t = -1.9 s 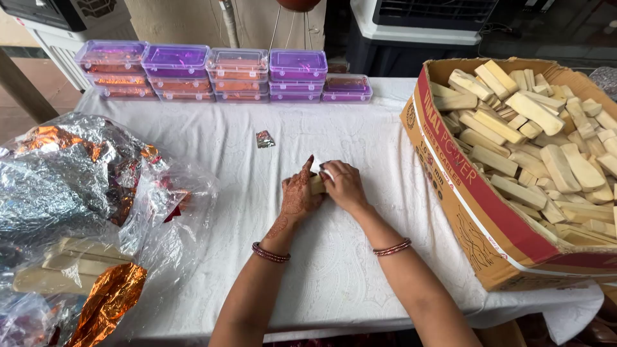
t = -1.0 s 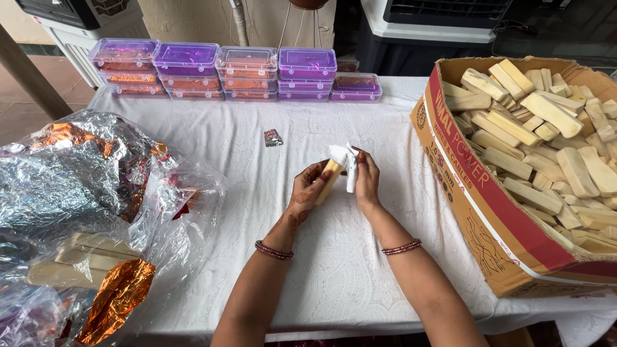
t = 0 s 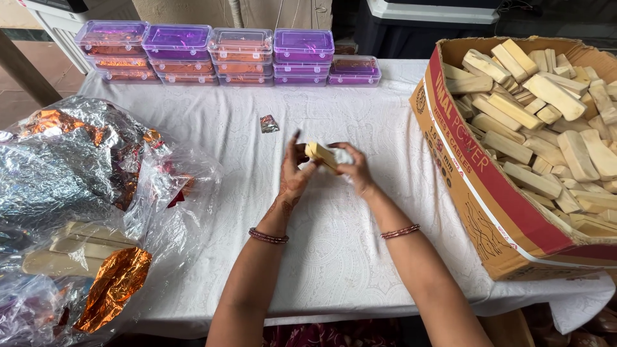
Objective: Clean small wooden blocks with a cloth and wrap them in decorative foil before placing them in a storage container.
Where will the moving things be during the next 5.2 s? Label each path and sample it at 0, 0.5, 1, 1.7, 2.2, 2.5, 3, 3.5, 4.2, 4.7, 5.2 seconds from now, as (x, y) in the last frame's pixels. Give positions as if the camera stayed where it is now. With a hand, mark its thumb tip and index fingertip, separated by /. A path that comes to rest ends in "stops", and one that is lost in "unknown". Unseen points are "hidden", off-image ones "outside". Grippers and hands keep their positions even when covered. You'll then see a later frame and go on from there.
white cloth: (343, 159) (328, 151) (325, 149) (344, 151) (358, 170) (331, 137) (359, 148) (358, 146) (356, 145) (339, 130) (296, 175)
pale wooden block: (322, 157) (321, 170) (325, 170) (332, 170) (341, 167) (315, 150) (336, 167) (320, 162) (331, 169) (317, 163) (274, 155)
pale wooden block: (325, 155) hidden hidden (334, 173) (344, 170) (342, 170) (338, 171) (326, 161) (338, 171) (334, 165) (286, 150)
left hand: (320, 160)/(298, 131) (326, 187)/(311, 169) (326, 181)/(307, 141) (333, 184)/(320, 150) (339, 174)/(339, 157) (306, 153)/(315, 144) (338, 180)/(332, 145) (329, 163)/(306, 139) (323, 157)/(333, 157) (315, 157)/(323, 150) (266, 150)/(278, 141)
right hand: (332, 168)/(330, 147) (324, 158)/(327, 147) (325, 164)/(323, 155) (345, 152)/(348, 152) (349, 148)/(341, 150) (336, 147)/(333, 136) (368, 139)/(368, 127) (335, 158)/(336, 149) (370, 139)/(364, 131) (344, 142)/(343, 133) (303, 184)/(295, 168)

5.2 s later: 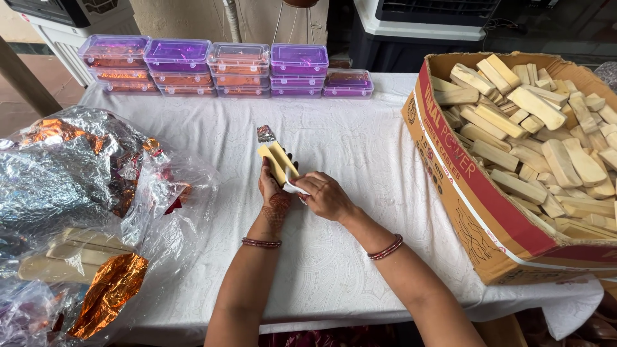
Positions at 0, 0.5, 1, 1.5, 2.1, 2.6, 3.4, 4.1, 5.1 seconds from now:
white cloth: (293, 185) (311, 157) (319, 151) (313, 154) (308, 164) (294, 173) (293, 178) (289, 174) (330, 140)
pale wooden block: (272, 166) (309, 179) (313, 177) (307, 179) (302, 181) (287, 162) (280, 160) (279, 160) (319, 186)
pale wooden block: (283, 161) (304, 174) (324, 187) (318, 189) (309, 172) (301, 158) (293, 157) (293, 156) (329, 197)
left hand: (264, 160)/(275, 152) (297, 166)/(306, 159) (306, 169)/(316, 161) (302, 165)/(314, 164) (295, 167)/(308, 165) (280, 166)/(289, 156) (276, 162)/(288, 155) (270, 166)/(283, 155) (316, 173)/(326, 169)
right hand: (299, 193)/(292, 177) (314, 171)/(315, 157) (325, 168)/(323, 158) (317, 173)/(314, 164) (313, 178)/(306, 168) (309, 193)/(297, 175) (303, 192)/(296, 173) (295, 187)/(293, 173) (324, 163)/(333, 139)

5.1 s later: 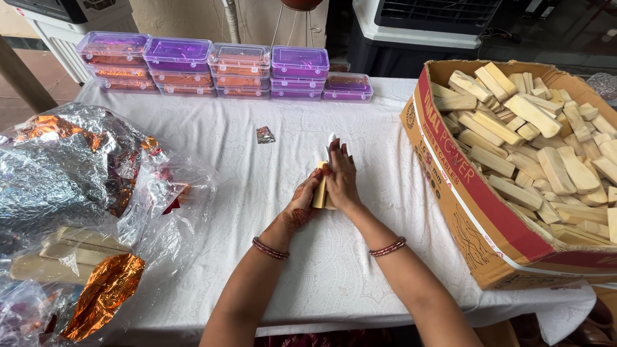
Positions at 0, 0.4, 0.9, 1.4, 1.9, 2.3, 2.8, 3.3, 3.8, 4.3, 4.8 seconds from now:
white cloth: (332, 142) (288, 192) (317, 184) (315, 179) (323, 155) (341, 171) (333, 165) (323, 172) (361, 151) (342, 151) (338, 154)
pale wooden block: (319, 187) (267, 169) (279, 168) (292, 167) (310, 181) (321, 183) (319, 183) (313, 186) (330, 166) (330, 174) (328, 178)
pale wooden block: (329, 199) (282, 167) (298, 168) (298, 164) (312, 185) (322, 187) (321, 187) (315, 190) (334, 169) (334, 177) (331, 181)
left hand: (317, 175)/(326, 171) (260, 170)/(265, 159) (286, 163)/(279, 150) (281, 161)/(292, 157) (313, 189)/(305, 154) (319, 198)/(301, 154) (321, 200)/(299, 152) (317, 200)/(297, 157) (330, 172)/(321, 157) (318, 170)/(327, 163) (317, 174)/(328, 167)
right hand: (325, 164)/(334, 141) (287, 201)/(279, 181) (306, 174)/(309, 165) (306, 189)/(307, 167) (316, 171)/(327, 140) (345, 165)/(347, 161) (334, 173)/(339, 166) (324, 186)/(320, 182) (357, 163)/(364, 147) (352, 147)/(344, 161) (342, 162)/(341, 151)

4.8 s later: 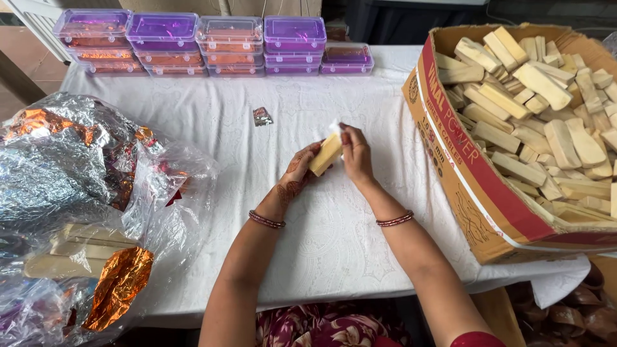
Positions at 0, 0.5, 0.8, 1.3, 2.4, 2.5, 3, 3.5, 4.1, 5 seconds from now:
white cloth: (335, 129) (334, 135) (328, 145) (302, 165) (328, 148) (337, 156) (312, 153) (304, 159) (299, 142) (320, 140)
pale wooden block: (326, 154) (327, 165) (324, 169) (300, 145) (324, 160) (322, 169) (310, 179) (314, 141) (316, 153) (318, 173)
pale wooden block: (329, 157) (332, 168) (325, 160) (310, 142) (328, 170) (329, 172) hidden hidden hidden (327, 175)
left hand: (314, 151)/(325, 143) (322, 160)/(331, 153) (334, 178)/(319, 136) (306, 149)/(299, 139) (327, 162)/(325, 153) (325, 158)/(326, 151) (305, 154)/(316, 154) (303, 147)/(309, 136) (284, 150)/(297, 142) (323, 163)/(326, 154)
right hand: (340, 137)/(338, 126) (339, 143)/(337, 132) (334, 150)/(332, 139) (300, 178)/(298, 161) (335, 145)/(330, 132) (345, 142)/(336, 136) (312, 166)/(310, 140) (316, 159)/(318, 152) (298, 170)/(300, 162) (318, 155)/(318, 143)

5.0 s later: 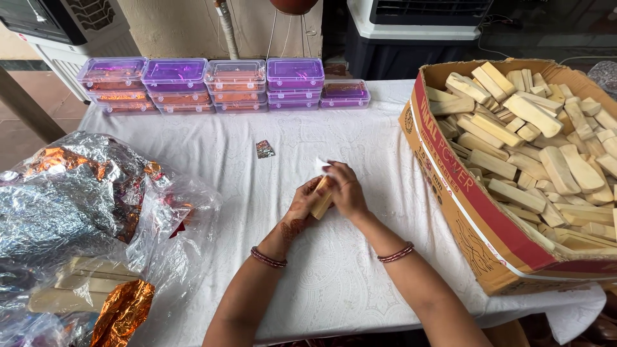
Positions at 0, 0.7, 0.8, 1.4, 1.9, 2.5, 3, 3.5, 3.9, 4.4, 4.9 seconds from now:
white cloth: (322, 167) (336, 159) (344, 149) (345, 153) (338, 162) (340, 172) (322, 172) (309, 182) (328, 185) (311, 176) (342, 156)
pale wooden block: (321, 198) (315, 184) (311, 181) (324, 188) (325, 193) (328, 198) (320, 205) (313, 191) (306, 179) (313, 181) (319, 183)
pale wooden block: (325, 202) (333, 191) (334, 206) (334, 206) (334, 206) (334, 206) (334, 206) (334, 206) (334, 206) hidden hidden
left hand: (325, 188)/(328, 179) (310, 185)/(316, 172) (304, 179)/(311, 168) (315, 182)/(323, 170) (327, 184)/(326, 173) (331, 189)/(333, 179) (320, 187)/(328, 193) (318, 187)/(326, 187) (309, 182)/(303, 168) (312, 179)/(301, 161) (315, 173)/(318, 165)
right hand: (321, 181)/(320, 169) (340, 167)/(336, 163) (343, 164)/(344, 150) (353, 165)/(348, 158) (344, 168)/(342, 167) (350, 166)/(338, 174) (320, 186)/(322, 172) (302, 212)/(302, 186) (323, 192)/(331, 176) (316, 187)/(319, 162) (344, 164)/(346, 146)

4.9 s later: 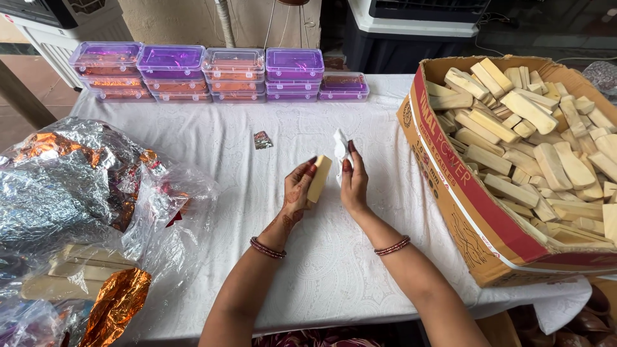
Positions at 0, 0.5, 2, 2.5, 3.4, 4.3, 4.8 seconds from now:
white cloth: (341, 151) (334, 156) (317, 171) (319, 160) (315, 177) (306, 174) hidden
pale wooden block: (318, 178) (324, 178) (296, 160) (295, 158) (297, 168) hidden hidden
pale wooden block: hidden hidden (320, 158) (312, 176) (305, 160) hidden hidden
left hand: (314, 168)/(317, 160) (328, 186)/(320, 168) (289, 171)/(300, 165) (282, 166)/(293, 159) (290, 165)/(300, 160) (313, 188)/(299, 154) (318, 198)/(296, 155)
right hand: (343, 160)/(346, 142) (341, 166)/(334, 158) (308, 185)/(320, 170) (313, 198)/(317, 150) (311, 184)/(309, 176) (303, 180)/(312, 174) (308, 183)/(304, 184)

